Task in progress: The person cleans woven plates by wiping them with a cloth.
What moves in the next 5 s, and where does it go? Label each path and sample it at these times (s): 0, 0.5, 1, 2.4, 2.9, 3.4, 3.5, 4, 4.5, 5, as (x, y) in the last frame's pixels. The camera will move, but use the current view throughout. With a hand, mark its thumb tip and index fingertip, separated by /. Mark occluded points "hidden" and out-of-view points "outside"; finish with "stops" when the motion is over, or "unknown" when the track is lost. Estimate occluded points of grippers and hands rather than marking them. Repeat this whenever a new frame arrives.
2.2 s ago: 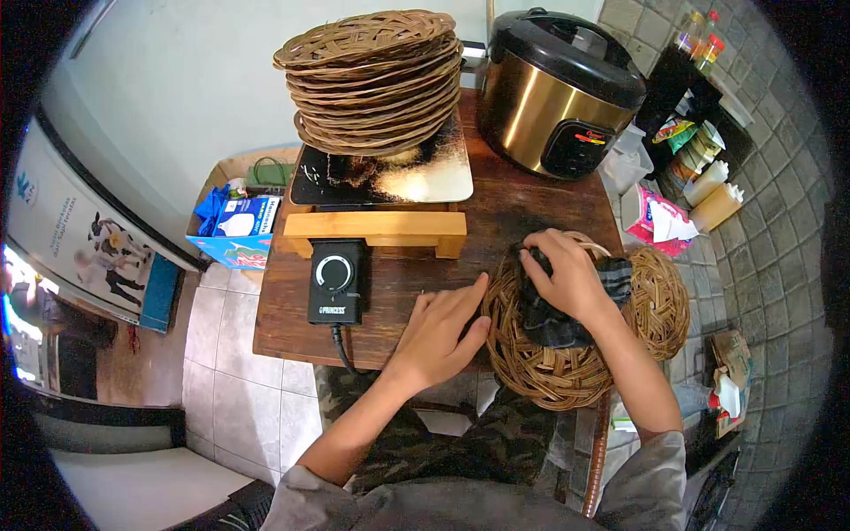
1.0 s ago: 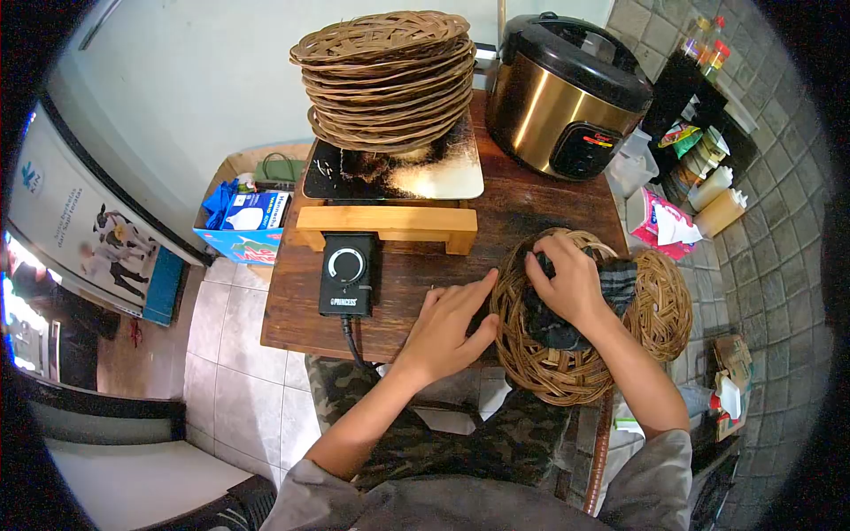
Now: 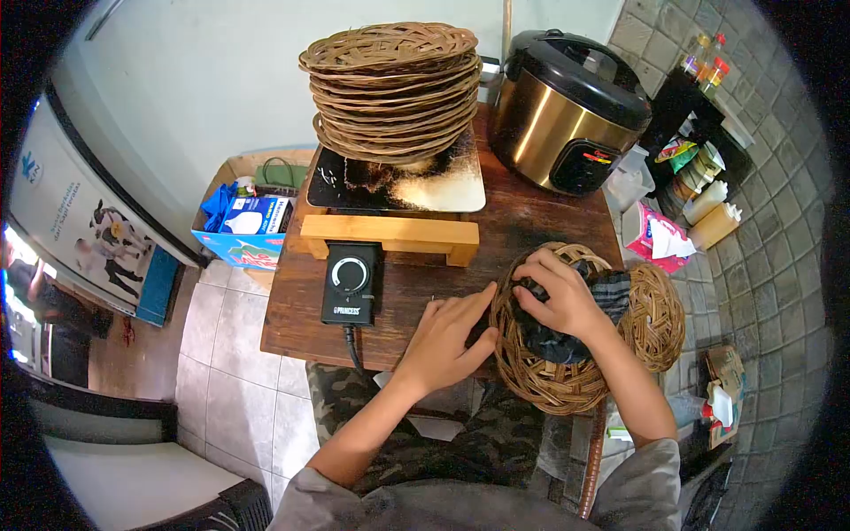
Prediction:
right hand: (518, 292)/(521, 275) (520, 289)/(519, 277) (522, 290)/(518, 279) (521, 288)/(519, 276) (528, 316)/(518, 294) (525, 326)/(512, 309) (524, 321)/(512, 307) (532, 269)/(529, 256) (522, 298)/(518, 280) (548, 260)/(547, 253)

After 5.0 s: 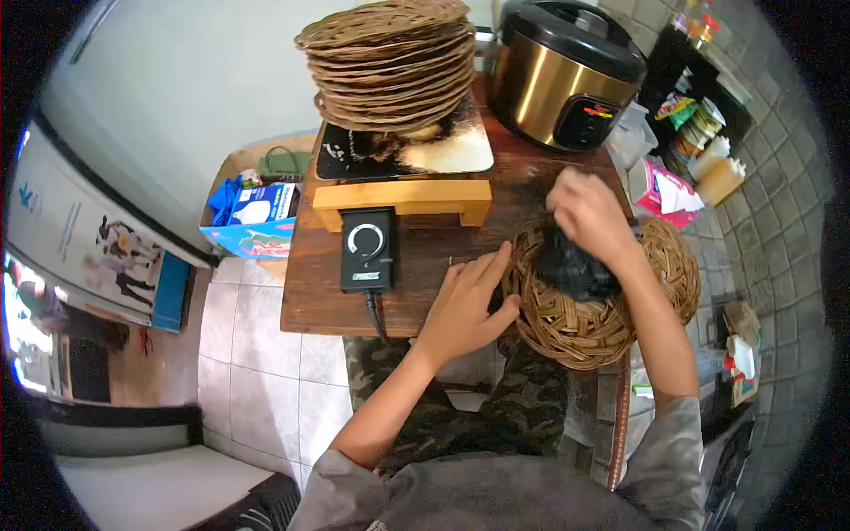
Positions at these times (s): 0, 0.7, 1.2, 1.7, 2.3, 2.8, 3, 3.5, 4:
round woven wicker plate: (572, 293) (573, 280) (583, 281) (577, 280) (581, 245) (578, 304) (580, 303) (579, 293) (576, 291)
dark checked cloth: (575, 262) (588, 248) (591, 263) (570, 273) (568, 227) (569, 288) (562, 291) (563, 283) (561, 296)
left hand: (515, 301)/(505, 243) (517, 297)/(505, 244) (526, 304)/(515, 255) (529, 311)/(516, 266) (527, 338)/(531, 288) (512, 284)/(502, 249) (518, 297)/(508, 255) (524, 312)/(504, 244) (517, 305)/(496, 243)
right hand: (561, 213)/(559, 206) (535, 257)/(524, 241) (608, 278)/(605, 242) (556, 282)/(555, 266) (553, 241)/(556, 219) (570, 329)/(571, 298) (557, 340)/(557, 294) (550, 272)/(555, 255) (525, 263)/(524, 251)

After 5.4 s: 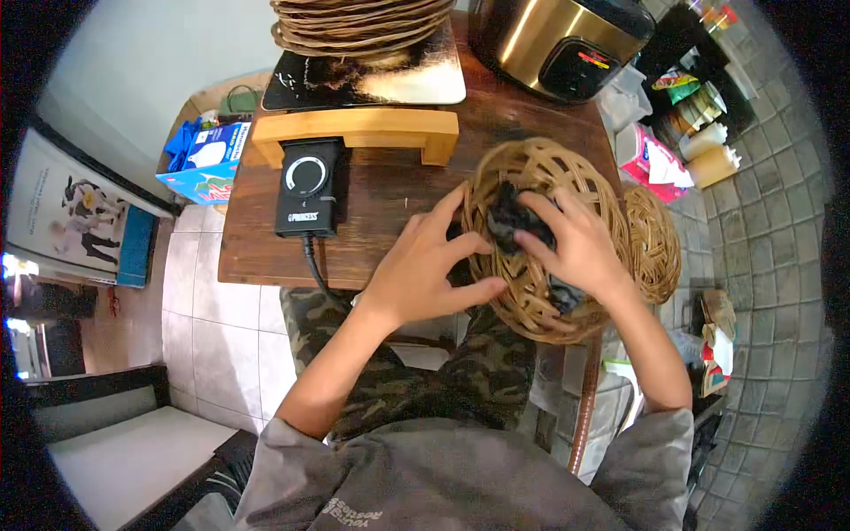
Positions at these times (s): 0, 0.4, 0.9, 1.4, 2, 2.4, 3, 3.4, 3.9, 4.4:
round woven wicker plate: (546, 240) (537, 193) (537, 202) (541, 202) (542, 214) (536, 218) (535, 213) (545, 219) (520, 223) (514, 221)
dark checked cloth: (529, 238) (531, 172) (544, 238) (529, 200) (552, 220) (539, 209) (555, 207) (533, 221) (544, 222) (547, 211)
left hand: (494, 288)/(490, 243) (509, 271)/(485, 226) (508, 284)/(480, 233) (511, 284)/(486, 232) (512, 285)/(489, 232) (511, 287)/(490, 234) (507, 270)/(485, 215) (451, 216)/(448, 181) (527, 271)/(552, 209) (538, 240)/(563, 204)
right hand: (524, 234)/(528, 194) (525, 153)/(530, 128) (531, 242)/(531, 216) (526, 195)/(517, 167) (551, 209)/(546, 179) (531, 189)/(533, 173) (560, 166)/(557, 160) (625, 109)/(611, 101) (547, 154)/(532, 140) (548, 159)/(530, 132)

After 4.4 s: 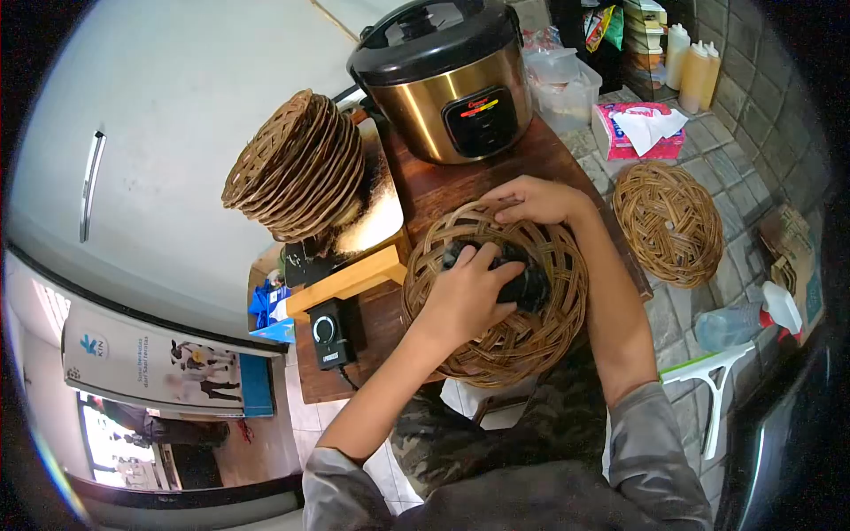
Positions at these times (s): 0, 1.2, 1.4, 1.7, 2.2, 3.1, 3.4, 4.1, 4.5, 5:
round woven wicker plate: (495, 293) (498, 290) (498, 292) (497, 291) (501, 294) (497, 294) (504, 289) (508, 297) (509, 297) (509, 304)
dark checked cloth: (506, 277) (483, 329) (519, 293) (504, 316) (491, 280) (501, 314) (465, 295) (482, 327) (480, 312) (476, 342)
left hand: (507, 307)/(517, 263) (480, 341)/(496, 302) (505, 318)/(524, 282) (500, 326)/(512, 290) (500, 283)/(501, 248) (499, 336)/(517, 309) (465, 300)/(477, 270) (469, 346)/(491, 308) (476, 315)/(486, 273) (468, 349)/(488, 321)

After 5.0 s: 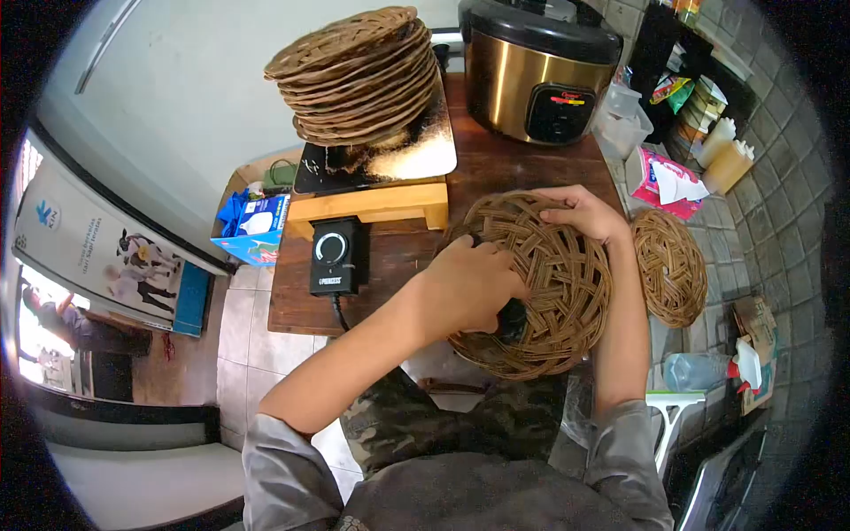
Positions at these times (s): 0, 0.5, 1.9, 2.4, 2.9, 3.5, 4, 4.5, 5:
round woven wicker plate: (525, 284) (523, 281) (524, 279) (534, 266) (557, 219) (580, 183) (595, 161) (601, 163) (608, 238)
dark checked cloth: (499, 308) (508, 286) (507, 302) (521, 270) (483, 186) (485, 183) (480, 186) (470, 185) (474, 191)
left hand: (488, 313)/(519, 290) (500, 288)/(529, 261) (492, 313)/(529, 291) (509, 281)/(540, 256) (492, 204)/(484, 163) (495, 218)/(472, 159) (492, 216)/(471, 160) (485, 203)/(454, 153) (484, 211)/(458, 159)
right hand: (542, 217)/(525, 195) (544, 215)/(530, 196) (546, 210)/(530, 182) (557, 203)/(546, 177) (596, 176)/(596, 165) (639, 160)/(640, 161) (667, 168)/(665, 172) (671, 213)/(686, 210) (647, 262)/(664, 245)

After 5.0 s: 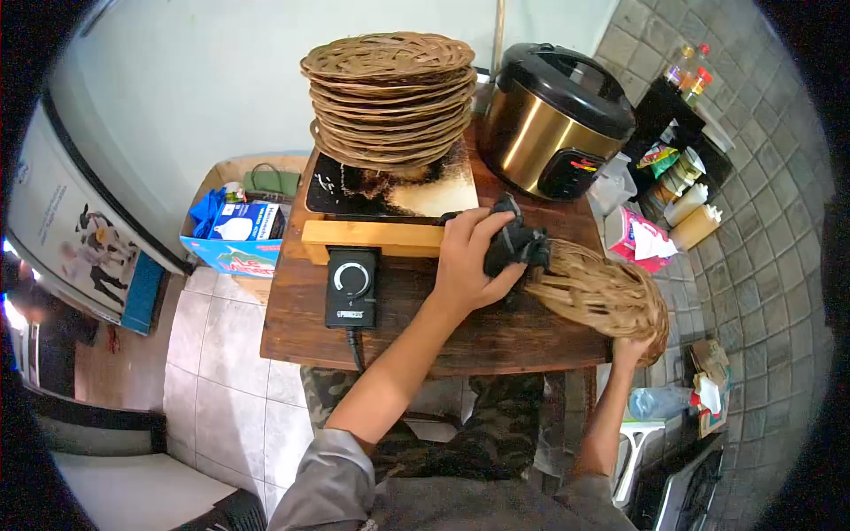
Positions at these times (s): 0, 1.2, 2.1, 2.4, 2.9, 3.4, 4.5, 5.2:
round woven wicker plate: (594, 288) (546, 296) (545, 297) (543, 301) (542, 316) (546, 323) (539, 322) (534, 313)
dark checked cloth: (510, 243) (530, 264) (465, 229) (450, 228) (444, 215) (444, 246) (576, 294) (543, 297)
left hand: (512, 261)/(504, 213) (531, 287)/(538, 246) (471, 229)/(445, 199) (429, 222)/(404, 197) (400, 195)/(398, 178) (374, 212)/(429, 186) (586, 261)/(576, 233) (529, 314)/(526, 269)
right hand: (626, 311)/(641, 297) (565, 298)/(567, 280) (577, 310)/(567, 291) (576, 315)/(565, 297) (577, 332)/(568, 315) (580, 342)/(573, 326) (608, 319)/(619, 285) (539, 312)/(551, 267)

